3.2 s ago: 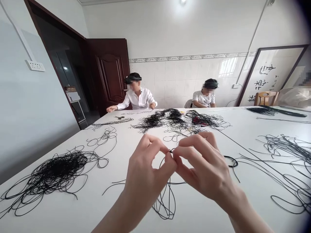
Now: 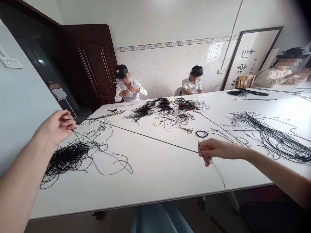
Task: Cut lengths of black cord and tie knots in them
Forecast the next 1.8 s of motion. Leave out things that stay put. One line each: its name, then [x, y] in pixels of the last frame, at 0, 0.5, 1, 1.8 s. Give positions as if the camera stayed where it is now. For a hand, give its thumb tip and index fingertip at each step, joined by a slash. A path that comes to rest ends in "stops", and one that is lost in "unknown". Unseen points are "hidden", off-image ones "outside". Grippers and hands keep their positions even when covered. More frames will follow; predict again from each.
knotted black cord strands: [80, 117] [60, 107] [114, 129] [154, 158]
right hand: [198, 156]/[205, 159] [215, 179]/[220, 181] [185, 157]/[187, 159] [156, 156]/[159, 164]

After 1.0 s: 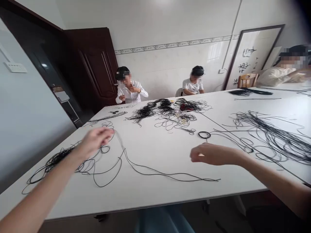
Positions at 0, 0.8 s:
knotted black cord strands: [116, 131] [156, 161]
left hand: [113, 131]/[111, 135] [159, 165]/[153, 170]
right hand: [188, 160]/[190, 161] [159, 159]/[161, 167]

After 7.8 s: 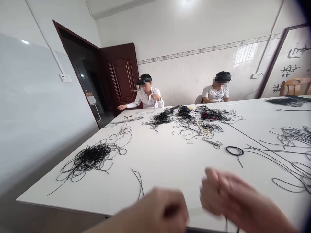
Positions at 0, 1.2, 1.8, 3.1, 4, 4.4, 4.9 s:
knotted black cord strands: [141, 188] [179, 132] [179, 132] [181, 134] [173, 133] [172, 126] [173, 126]
left hand: [187, 217]/[187, 214] [178, 132]/[176, 137] [176, 132]/[174, 138] [178, 131]/[179, 137] [172, 129]/[167, 134] [171, 126]/[165, 132] [172, 126]/[167, 133]
right hand: [219, 180]/[229, 207] [179, 130]/[181, 137] [179, 130]/[182, 138] [185, 133]/[183, 140] [198, 116]/[198, 121] [180, 133]/[184, 138] [180, 135]/[181, 145]

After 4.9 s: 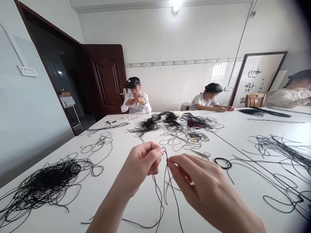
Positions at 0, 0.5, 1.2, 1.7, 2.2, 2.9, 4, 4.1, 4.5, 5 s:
knotted black cord strands: [164, 150] [165, 151] [144, 139] [114, 134] [126, 130] [165, 153] [181, 211] [179, 208] [174, 199] [161, 150]
left hand: [162, 149]/[155, 160] [164, 150]/[160, 161] [144, 138]/[142, 149] [112, 129]/[115, 128] [123, 128]/[126, 128] [163, 149]/[158, 163] [167, 215]/[165, 222] [166, 211]/[161, 221] [163, 203]/[160, 211] [163, 147]/[158, 161]
right hand: [174, 167]/[176, 182] [171, 185]/[169, 171] [191, 165]/[174, 159] [163, 172]/[154, 174] [166, 171]/[160, 170] [172, 161]/[173, 171] [175, 203]/[189, 211] [176, 202]/[194, 210] [246, 111]/[259, 131] [197, 124]/[198, 126]

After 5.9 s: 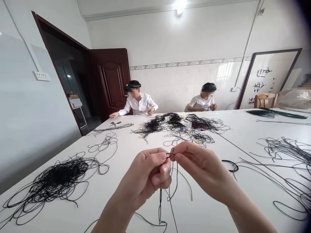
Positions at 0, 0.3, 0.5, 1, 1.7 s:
knotted black cord strands: [170, 155] [155, 141] [159, 140] [176, 154] [174, 153]
left hand: [169, 154]/[161, 170] [156, 139]/[151, 154] [157, 136]/[154, 154] [179, 157]/[176, 160] [175, 150]/[169, 159]
right hand: [174, 153]/[173, 162] [182, 155]/[181, 161] [188, 161]/[188, 166] [186, 154]/[181, 158] [181, 154]/[183, 156]

